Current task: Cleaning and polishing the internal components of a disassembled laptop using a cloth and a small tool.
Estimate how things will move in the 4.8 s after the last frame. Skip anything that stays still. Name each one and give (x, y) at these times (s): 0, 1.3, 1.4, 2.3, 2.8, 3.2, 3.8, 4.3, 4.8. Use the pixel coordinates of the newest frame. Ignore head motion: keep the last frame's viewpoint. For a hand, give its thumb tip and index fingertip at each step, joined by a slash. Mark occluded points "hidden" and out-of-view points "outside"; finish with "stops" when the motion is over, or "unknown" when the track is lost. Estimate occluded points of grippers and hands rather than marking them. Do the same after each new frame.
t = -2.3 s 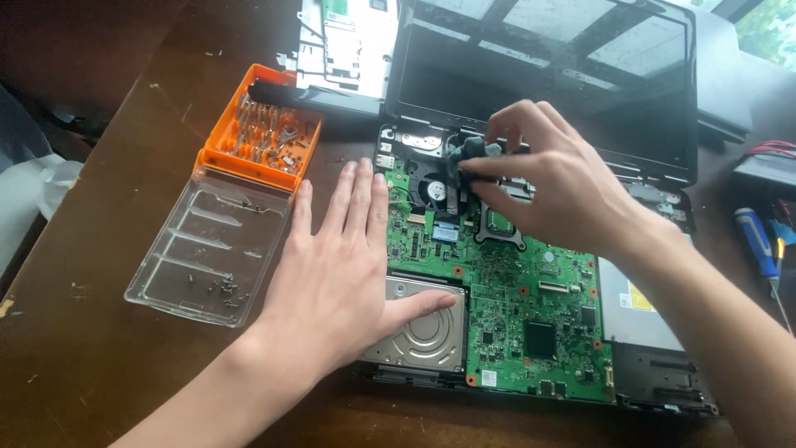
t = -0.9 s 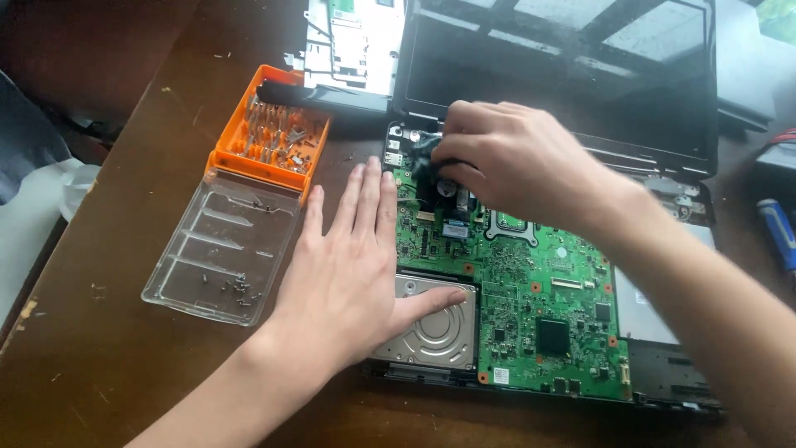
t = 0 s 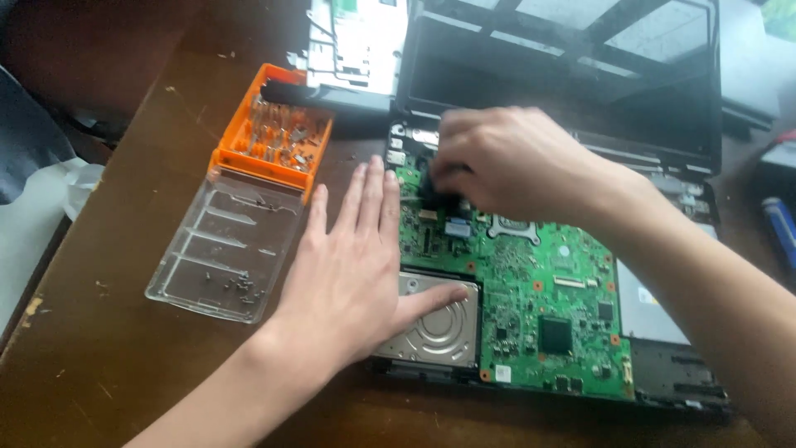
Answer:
dark gray-green cleaning cloth: (438, 189) (484, 113) (510, 123) (438, 195) (487, 80) (494, 164) (486, 179) (434, 112) (643, 135)
left hand: (468, 296)/(389, 172) (469, 299)/(391, 171) (469, 299)/(392, 172) (467, 297)/(392, 173) (470, 302)/(422, 170) (475, 296)/(454, 190) (475, 295)/(479, 206) stops
right hand: (431, 183)/(426, 181) (499, 122)/(495, 105) (527, 111)/(524, 93) (429, 175)/(428, 175) (509, 84)/(487, 99) (505, 173)/(493, 161) (480, 170)/(468, 168) (451, 104)/(444, 97) (642, 141)/(630, 133)

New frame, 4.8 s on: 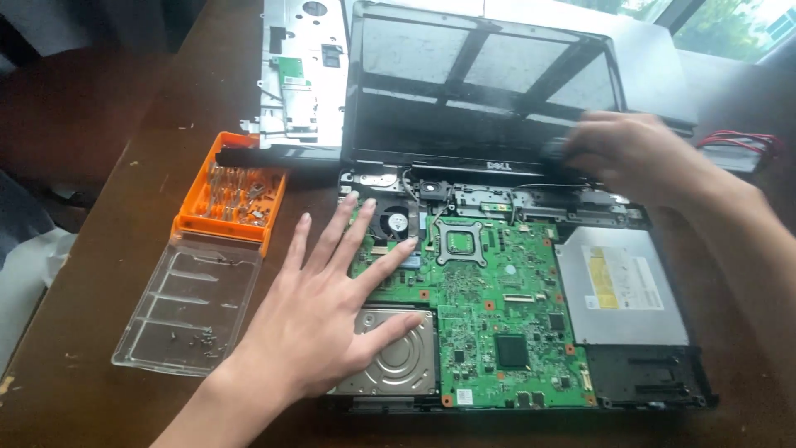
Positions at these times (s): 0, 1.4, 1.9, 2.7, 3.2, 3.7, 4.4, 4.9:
dark gray-green cleaning cloth: (567, 156) (673, 169) (675, 214) hidden hidden hidden (691, 258) (662, 286)
long black plastic strip with oval hole: (566, 197) (566, 197) (566, 197) (568, 192) (622, 258) (614, 261) (600, 253) (598, 271)
left hand: (420, 322)/(416, 237) (421, 325)/(426, 236) (420, 327)/(427, 237) (425, 328)/(414, 229) (533, 305)/(520, 241) (571, 254)/(570, 243) (570, 264)/(570, 235) (582, 313)/(563, 234)
right hand: (567, 161)/(556, 155) (677, 173)/(673, 165) (618, 211)/(657, 227) (615, 201)/(609, 201) (653, 297)/(654, 283) (653, 289)/(649, 283) (632, 248)/(632, 271) (618, 285)/(629, 287)

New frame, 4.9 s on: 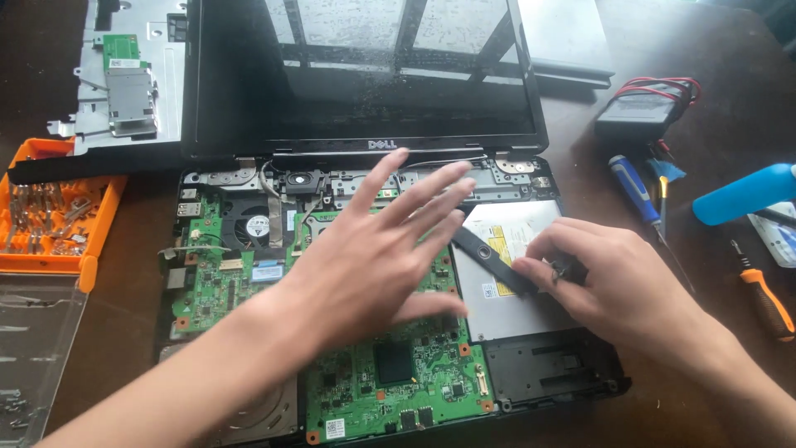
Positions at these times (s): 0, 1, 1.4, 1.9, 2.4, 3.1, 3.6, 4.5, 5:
dark gray-green cleaning cloth: (566, 266) (472, 249) (527, 333) (492, 276) (466, 250) (521, 312) (526, 328) (542, 290) (553, 298)
long black plastic strip with oval hole: (490, 259) (489, 283) (480, 276) (474, 279) (479, 285) (472, 275) (476, 277) (470, 277) (492, 272)
left hand: (469, 313)/(451, 220) (464, 325)/(458, 226) (462, 323)/(456, 228) (458, 320)/(454, 228) (459, 321)/(456, 229) (460, 322)/(456, 226) (461, 323)/(456, 227) (465, 364)/(454, 228) (465, 357)/(464, 235)
right hand: (520, 270)/(534, 270) (474, 256)/(466, 249) (532, 330)/(520, 328) (493, 286)/(486, 279) (472, 254)/(463, 254) (522, 319)/(519, 317) (531, 334)/(527, 334) (512, 310)/(528, 261) (525, 306)/(543, 285)

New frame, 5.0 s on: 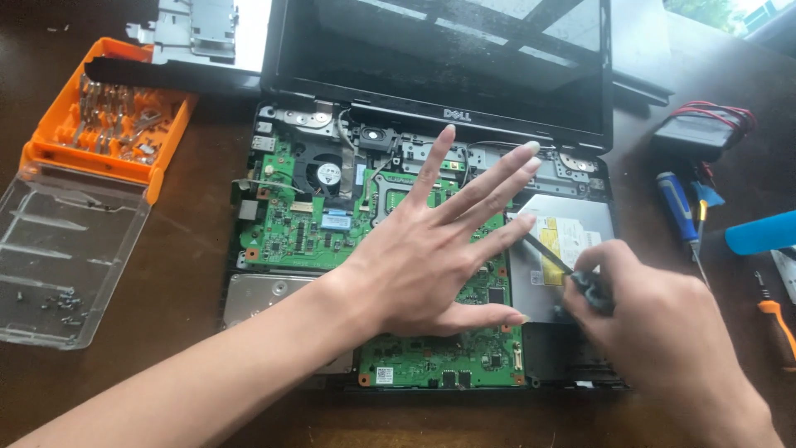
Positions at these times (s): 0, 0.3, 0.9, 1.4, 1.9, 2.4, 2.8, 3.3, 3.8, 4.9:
dark gray-green cleaning cloth: (595, 291) (579, 247) (602, 316) (545, 277) (545, 301) (533, 303) (593, 220) (492, 163) (492, 167) (495, 171)
long black plastic strip with oval hole: (549, 255) (546, 270) (551, 268) (505, 273) (461, 279) stops
left hand: (524, 326)/(534, 215) (523, 331)/(518, 226) (523, 328)/(512, 226) (534, 313)/(465, 261) (478, 117)/(465, 126) (426, 357)/(414, 236) (425, 363)/(422, 236) (416, 360)/(407, 241) (420, 362)/(413, 245) (418, 364)/(415, 247)
right hand: (564, 294)/(587, 277) (559, 236)/(572, 236) (611, 314)/(618, 315) (548, 281)/(534, 266) (558, 303)/(530, 286) (538, 324)/(524, 302) (594, 228)/(597, 231) (494, 170)/(496, 160) (500, 165)/(497, 157) (491, 163)/(495, 148)

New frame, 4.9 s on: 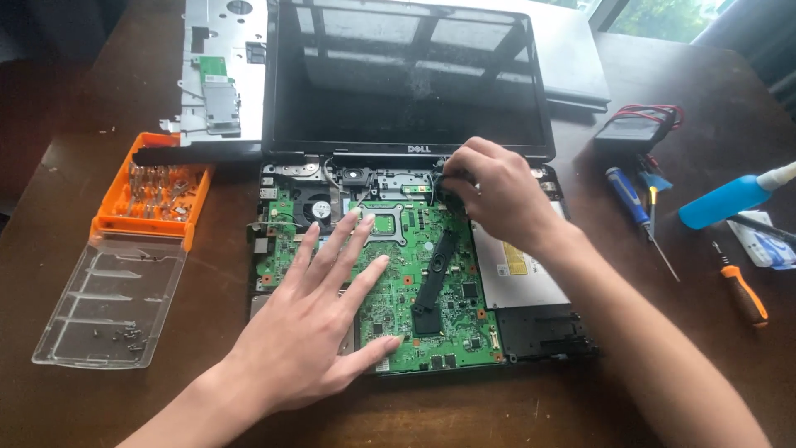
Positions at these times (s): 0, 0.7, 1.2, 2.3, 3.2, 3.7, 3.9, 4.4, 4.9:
dark gray-green cleaning cloth: (453, 190) (485, 188) (468, 182) (486, 186) (597, 158) (525, 248) (492, 268) (561, 309) (508, 192)
right hand: (448, 184)/(449, 172) (483, 177)/(474, 175) (469, 174)/(459, 176) (486, 179)/(478, 176) (622, 105)/(630, 146) (521, 182)/(559, 210) (494, 225)/(523, 266) (588, 262)/(612, 280) (512, 200)/(507, 183)

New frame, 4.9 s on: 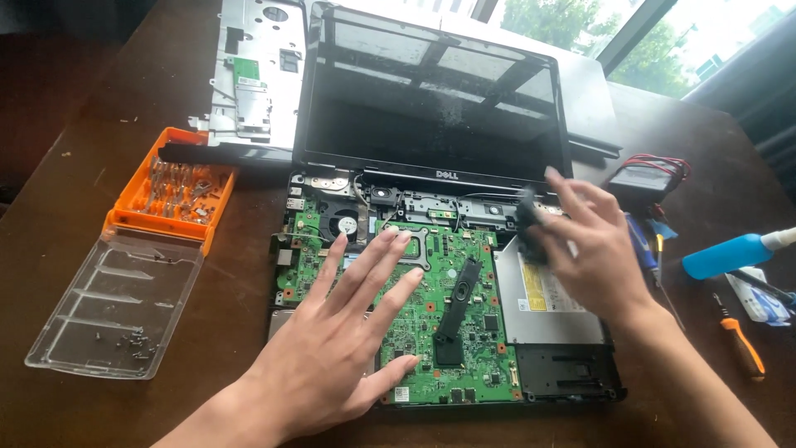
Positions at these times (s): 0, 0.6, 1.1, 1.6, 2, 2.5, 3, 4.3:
dark gray-green cleaning cloth: (532, 227) (518, 228) (505, 214) (487, 215) (487, 219) (451, 214) (447, 211) (440, 197)
left hand: (421, 362)/(422, 271) (422, 361)/(414, 266) (421, 361)/(413, 265) (421, 360)/(413, 267) (419, 359)/(409, 271) (418, 360)/(408, 274) stops
right hand: (536, 235)/(532, 217) (531, 227)/(512, 215) (501, 240)/(496, 207) (480, 239)/(472, 205) (498, 209)/(495, 206) (454, 238)/(434, 204) (453, 232)/(429, 203) (436, 233)/(419, 204)

